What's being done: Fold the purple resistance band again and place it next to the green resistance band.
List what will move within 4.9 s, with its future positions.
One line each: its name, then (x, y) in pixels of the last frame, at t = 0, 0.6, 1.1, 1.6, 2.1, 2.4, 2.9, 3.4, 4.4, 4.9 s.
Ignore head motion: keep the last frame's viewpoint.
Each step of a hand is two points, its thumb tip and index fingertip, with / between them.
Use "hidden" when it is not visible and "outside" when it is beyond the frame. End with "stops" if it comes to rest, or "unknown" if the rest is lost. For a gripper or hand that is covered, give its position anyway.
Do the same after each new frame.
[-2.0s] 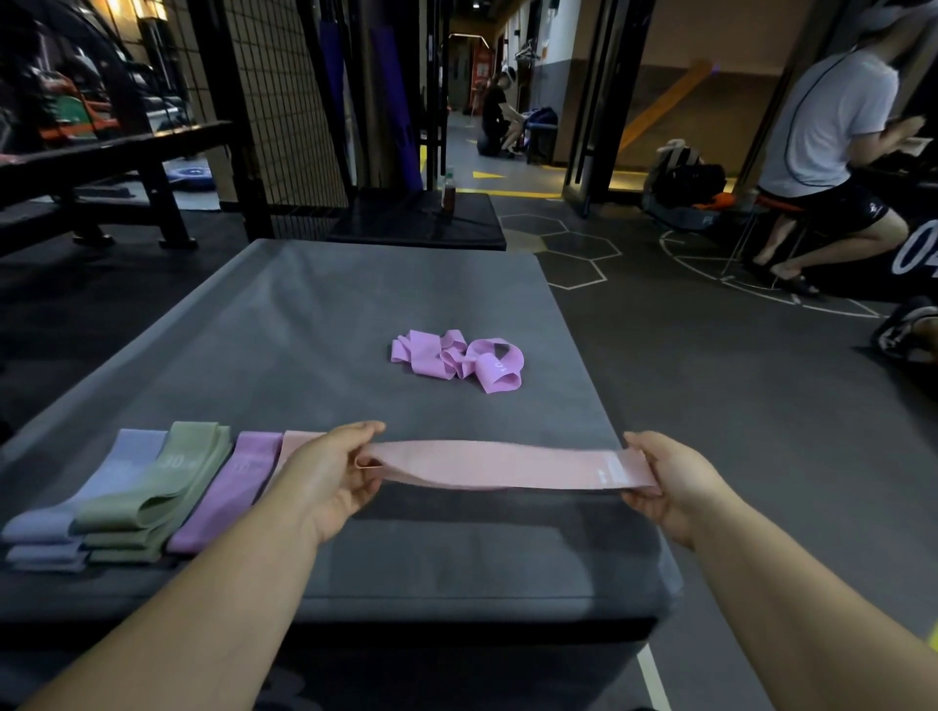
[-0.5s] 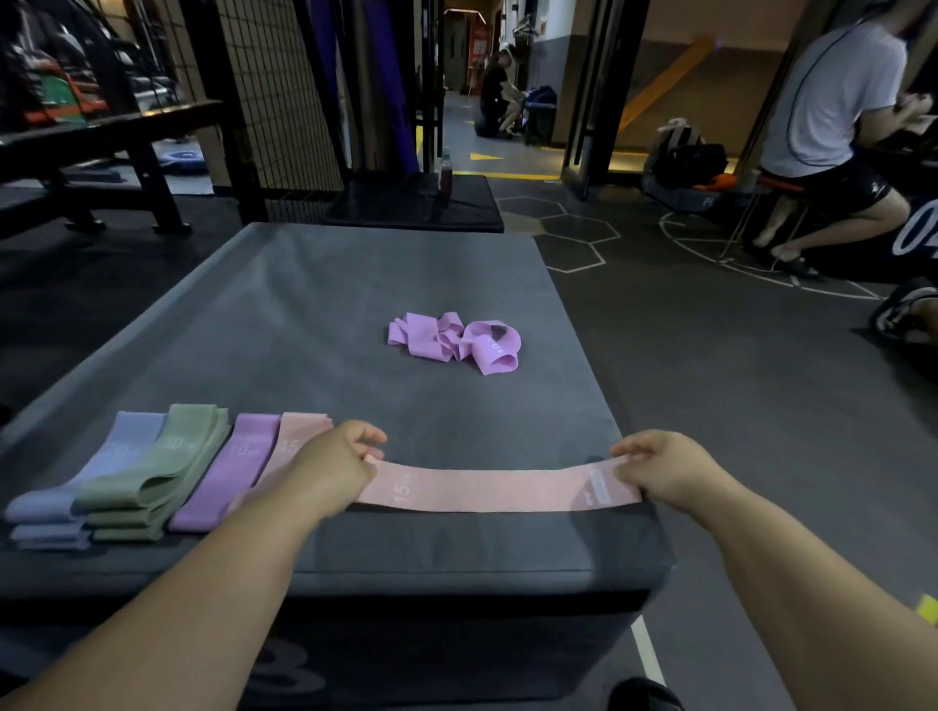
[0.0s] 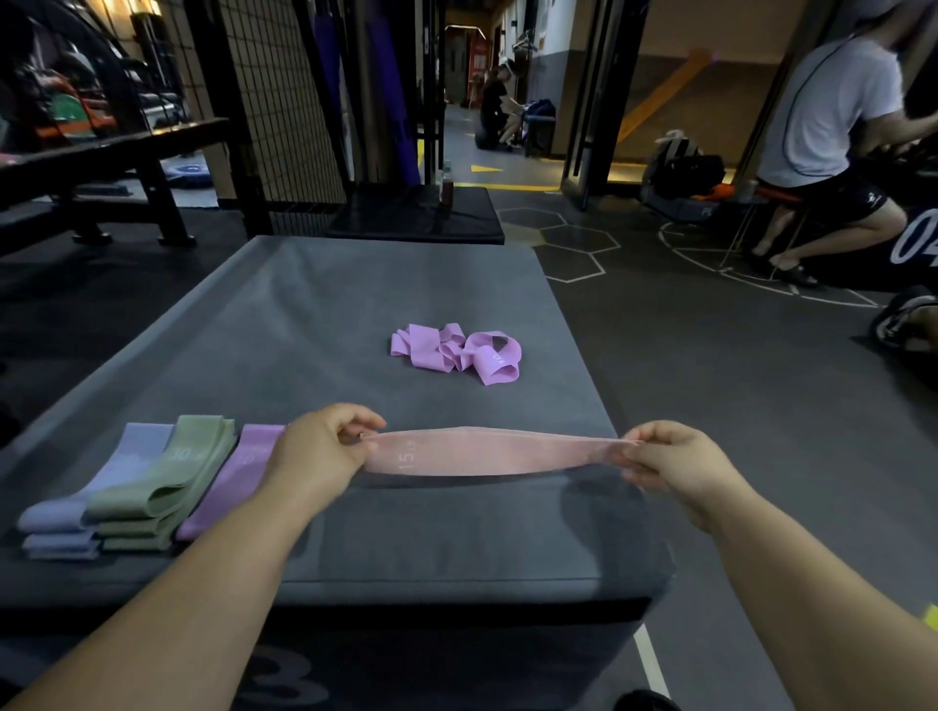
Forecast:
pink resistance band: (491, 452) (499, 504) (496, 506) (499, 506) (497, 505) (495, 505) (453, 507) (417, 505) (477, 505) (528, 489)
left hand: (366, 447)/(383, 428) (356, 520)/(390, 530) (445, 503)/(449, 459) (447, 510)/(439, 458) (448, 512)/(429, 458) (440, 493)/(426, 450) (367, 504)/(377, 459) (388, 482)/(380, 452) (451, 509)/(470, 436) (501, 519)/(486, 435)
right hand: (623, 455)/(623, 450) (625, 495)/(613, 477) (547, 505)/(539, 453) (557, 509)/(554, 452) (553, 508)/(562, 451) (539, 501)/(561, 447) (471, 490)/(451, 489) (441, 488)/(424, 494) (469, 470)/(498, 494) (562, 474)/(562, 482)

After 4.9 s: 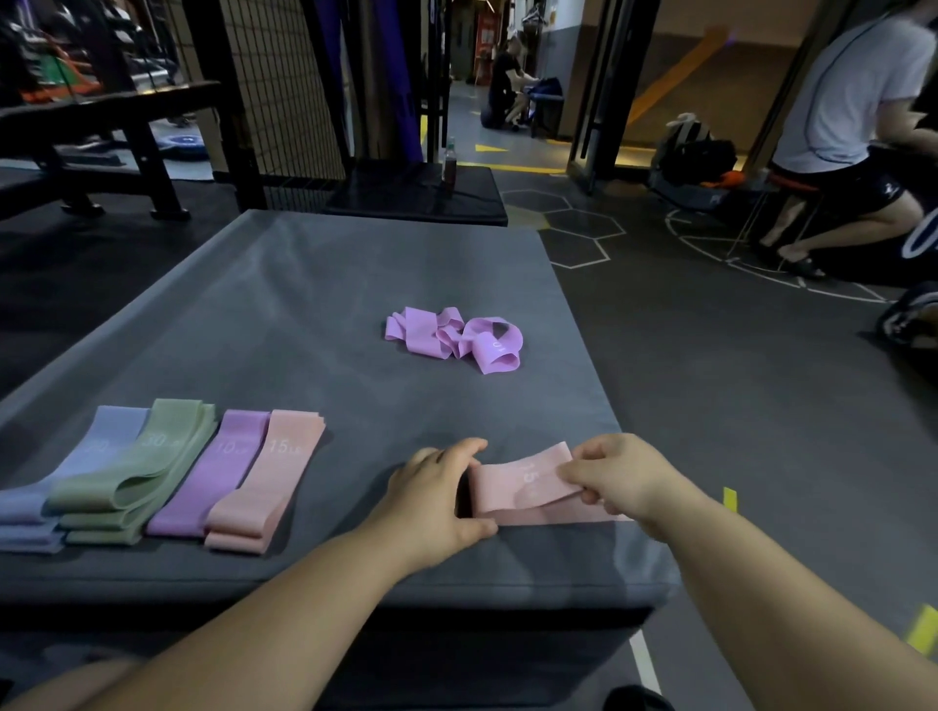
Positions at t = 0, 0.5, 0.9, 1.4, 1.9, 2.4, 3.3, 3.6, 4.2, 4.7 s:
pink resistance band: (528, 488) (569, 490) (576, 496) (577, 499) (575, 499) (571, 496) (491, 488) stops
left hand: (498, 519)/(484, 429) (513, 511)/(507, 433) (523, 511)/(516, 435) (523, 514)/(515, 433) (519, 515)/(511, 441) (512, 514)/(508, 441) (447, 487)/(428, 482) (426, 478)/(424, 477) (457, 470)/(457, 425) (490, 519)/(473, 443)
right hand: (564, 473)/(564, 482) (630, 475)/(630, 482) (641, 494)/(646, 496) (643, 496)/(657, 508) (649, 496)/(657, 503) (634, 488)/(646, 502) (549, 481)/(560, 476) (552, 485)/(560, 481) (551, 463)/(556, 444) (515, 515)/(520, 440)

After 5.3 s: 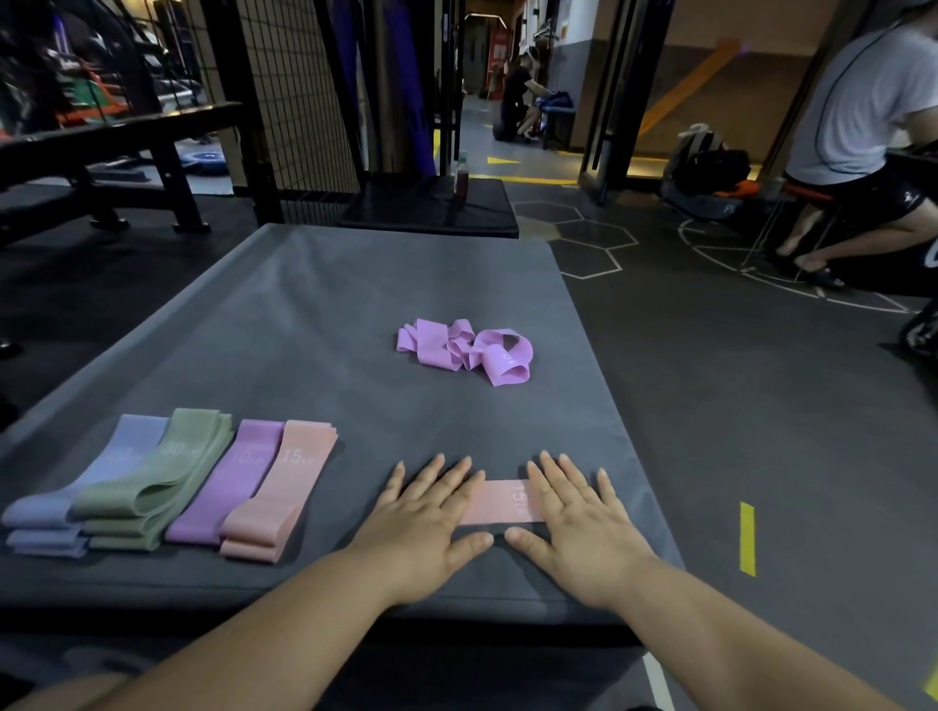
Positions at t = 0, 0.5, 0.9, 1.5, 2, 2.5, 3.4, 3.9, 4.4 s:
pink resistance band: (501, 501) (502, 500) (496, 500) (498, 493) (461, 473) (311, 456) (280, 475) (277, 477) (286, 480)
left hand: (489, 535)/(484, 461) (495, 514)/(486, 453) (438, 463)/(442, 458) (432, 479)/(443, 484) (406, 479)/(406, 477) (251, 496)/(250, 491) (241, 499)/(225, 520) (225, 500)/(189, 522) (242, 502)/(272, 472)
right hand: (518, 529)/(529, 455) (535, 495)/(528, 455) (556, 475)/(563, 460) (558, 489)/(567, 492) (516, 456)/(518, 447) (367, 408)/(361, 413) (312, 419)/(305, 423) (316, 419)/(308, 420) (308, 426)/(304, 423)

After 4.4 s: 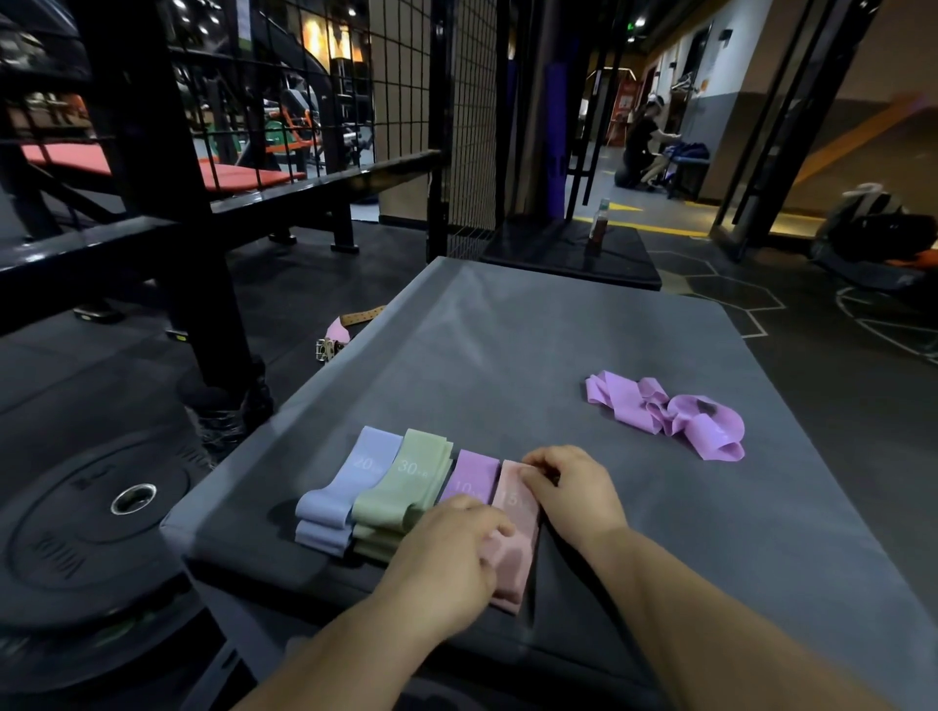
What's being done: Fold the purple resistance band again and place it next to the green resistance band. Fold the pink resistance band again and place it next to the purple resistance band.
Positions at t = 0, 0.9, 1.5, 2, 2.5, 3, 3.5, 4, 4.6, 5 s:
pink resistance band: (516, 525) (520, 528) (522, 525) (518, 528) (514, 529) (514, 528) (519, 526) (551, 515) stops
left hand: (491, 542)/(515, 517) (502, 568)/(516, 518) (510, 580)/(519, 519) (512, 583)/(519, 518) (513, 582)/(518, 517) (510, 581)/(516, 519) (510, 579)/(519, 520) (545, 546)/(533, 504) (679, 528)/(662, 497) (695, 512)/(672, 487)
right hand: (528, 471)/(521, 466) (519, 485)/(507, 458) (522, 489)/(510, 456) (532, 495)/(509, 447) (520, 503)/(502, 454) (523, 494)/(506, 457) (520, 495)/(502, 457) (563, 470)/(549, 440) (707, 463)/(715, 431) (717, 464)/(706, 461)

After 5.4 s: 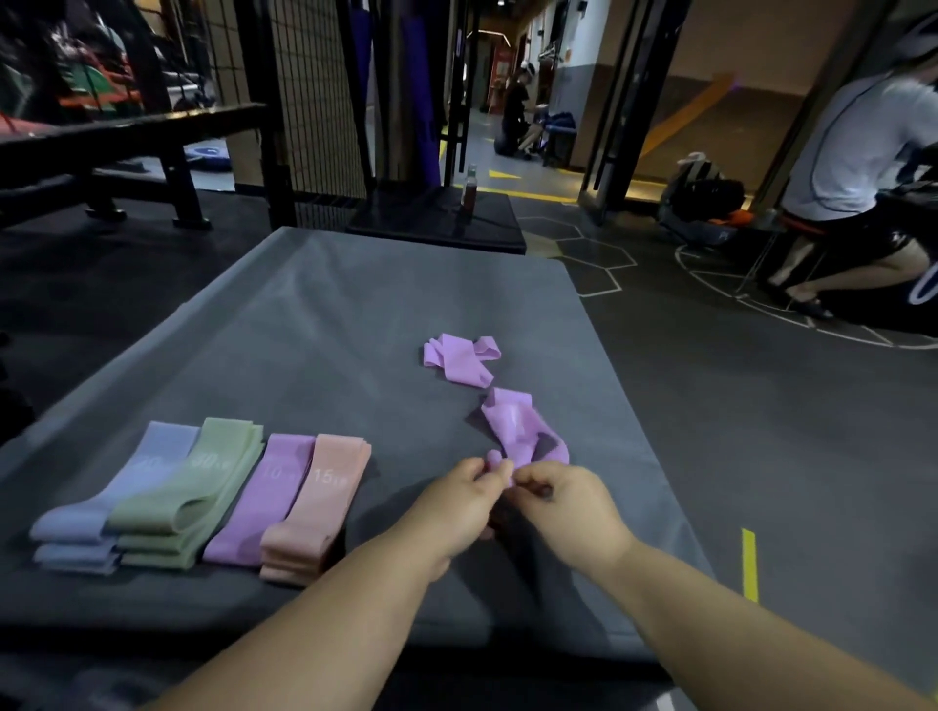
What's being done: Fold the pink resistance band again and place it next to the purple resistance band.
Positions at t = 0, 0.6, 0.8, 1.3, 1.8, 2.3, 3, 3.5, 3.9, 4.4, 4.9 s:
purple resistance band: (520, 428) (507, 516) (497, 527) (515, 479) (543, 509) (547, 527) (531, 514) (530, 503) (535, 490) (526, 507) (535, 517)
left hand: (512, 455)/(516, 470) (461, 529)/(469, 528) (440, 531)/(461, 532) (425, 466)/(443, 443) (439, 493)/(441, 483) (441, 522)/(446, 510) (422, 495)/(406, 462) (404, 480)/(403, 476) (428, 451)/(417, 466) (395, 487)/(412, 463) (388, 515)/(419, 475)
right hand: (508, 490)/(500, 502) (529, 458)/(530, 451) (496, 469)/(508, 449) (603, 437)/(591, 431) (651, 469)/(646, 465) (655, 483)/(669, 482) (635, 484)/(655, 499) (641, 490)/(641, 487) (644, 477)/(641, 476) (642, 493)/(655, 485) (649, 500)/(660, 497)

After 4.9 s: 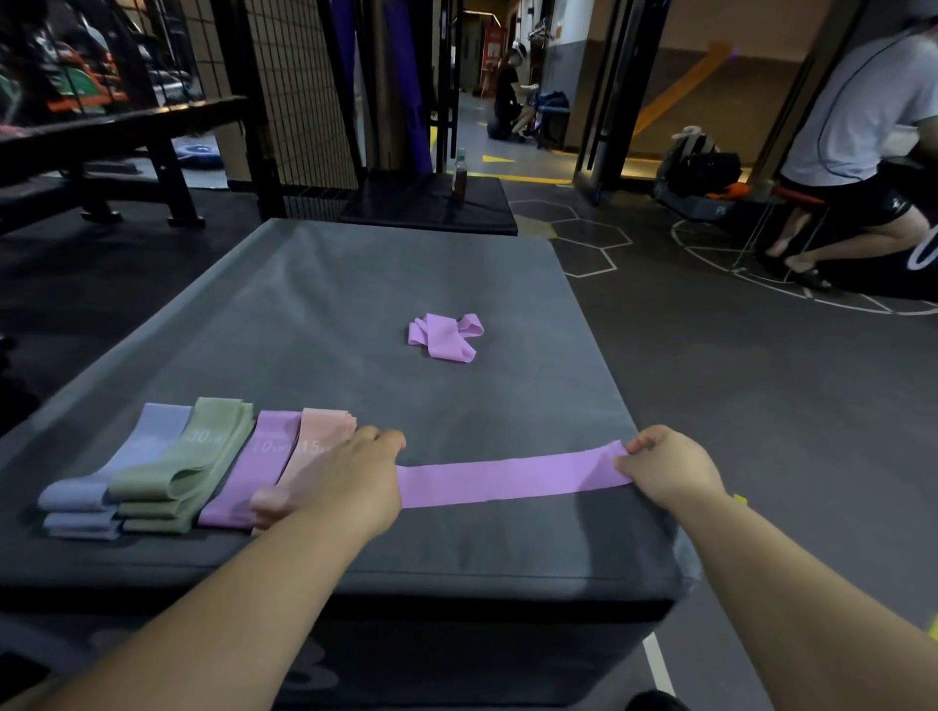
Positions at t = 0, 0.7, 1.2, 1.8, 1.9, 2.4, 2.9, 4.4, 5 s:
purple resistance band: (510, 476) (502, 479) (517, 477) (512, 479) (507, 478) (469, 480) (466, 483) (568, 464) (572, 469)
left hand: (370, 478)/(400, 442) (488, 508)/(475, 458) (478, 509)/(476, 455) (482, 501)/(477, 457) (467, 481)/(460, 450) (401, 481)/(401, 457) (443, 453)/(442, 448) (529, 485)/(516, 421) (530, 484)/(517, 424)
right hand: (620, 458)/(631, 455) (522, 513)/(513, 448) (577, 492)/(585, 434) (553, 469)/(553, 430) (537, 469)/(531, 450) (494, 491)/(477, 489) (480, 476)/(466, 470) (620, 452)/(626, 464) (628, 460)/(639, 462)

